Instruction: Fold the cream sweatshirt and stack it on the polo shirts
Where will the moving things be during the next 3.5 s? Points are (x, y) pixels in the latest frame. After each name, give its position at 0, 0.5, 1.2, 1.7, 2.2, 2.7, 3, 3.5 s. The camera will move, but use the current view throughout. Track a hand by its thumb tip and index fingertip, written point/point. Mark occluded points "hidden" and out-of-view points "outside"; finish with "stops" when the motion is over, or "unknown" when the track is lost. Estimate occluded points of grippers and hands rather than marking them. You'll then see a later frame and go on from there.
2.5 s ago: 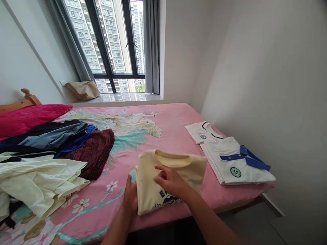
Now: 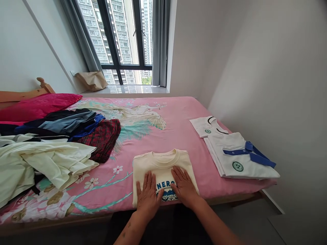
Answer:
left hand: (161, 188)/(154, 175) (145, 192)/(143, 178) (140, 194)/(141, 191) (137, 184)/(134, 181) (159, 174)/(154, 160) (149, 163)/(147, 155) (138, 161)/(138, 164) (142, 160)/(141, 161)
right hand: (171, 184)/(172, 171) (189, 181)/(189, 173) (193, 181)/(192, 185) (193, 173)/(195, 173) (166, 171)/(168, 159) (174, 161)/(175, 152) (184, 155)/(182, 153) (180, 155)/(179, 154)

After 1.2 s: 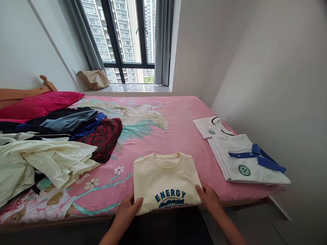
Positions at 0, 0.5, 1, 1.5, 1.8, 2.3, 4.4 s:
cream sweatshirt with blue print: (167, 183) (167, 182) (166, 182) (166, 183) (168, 182) (168, 183) (194, 176)
left hand: (142, 195)/(142, 192) (138, 185)/(135, 182) (161, 175)/(156, 161) (151, 164)/(149, 155) (140, 161)/(139, 164) (144, 160)/(143, 161) (179, 158)/(173, 152)
right hand: (197, 184)/(195, 188) (197, 175)/(198, 175) (169, 173)/(170, 160) (178, 163)/(178, 153) (187, 157)/(186, 154) (184, 156)/(183, 155) (231, 188)/(221, 178)

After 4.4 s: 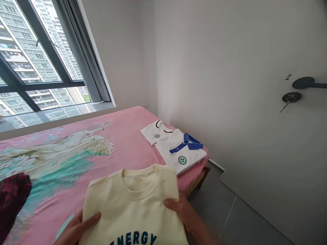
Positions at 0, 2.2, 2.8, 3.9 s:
cream sweatshirt with blue print: (134, 212) (185, 150) (184, 150) hidden
left hand: (111, 201)/(111, 192) (162, 135)/(161, 133) (186, 166)/(178, 152) unknown

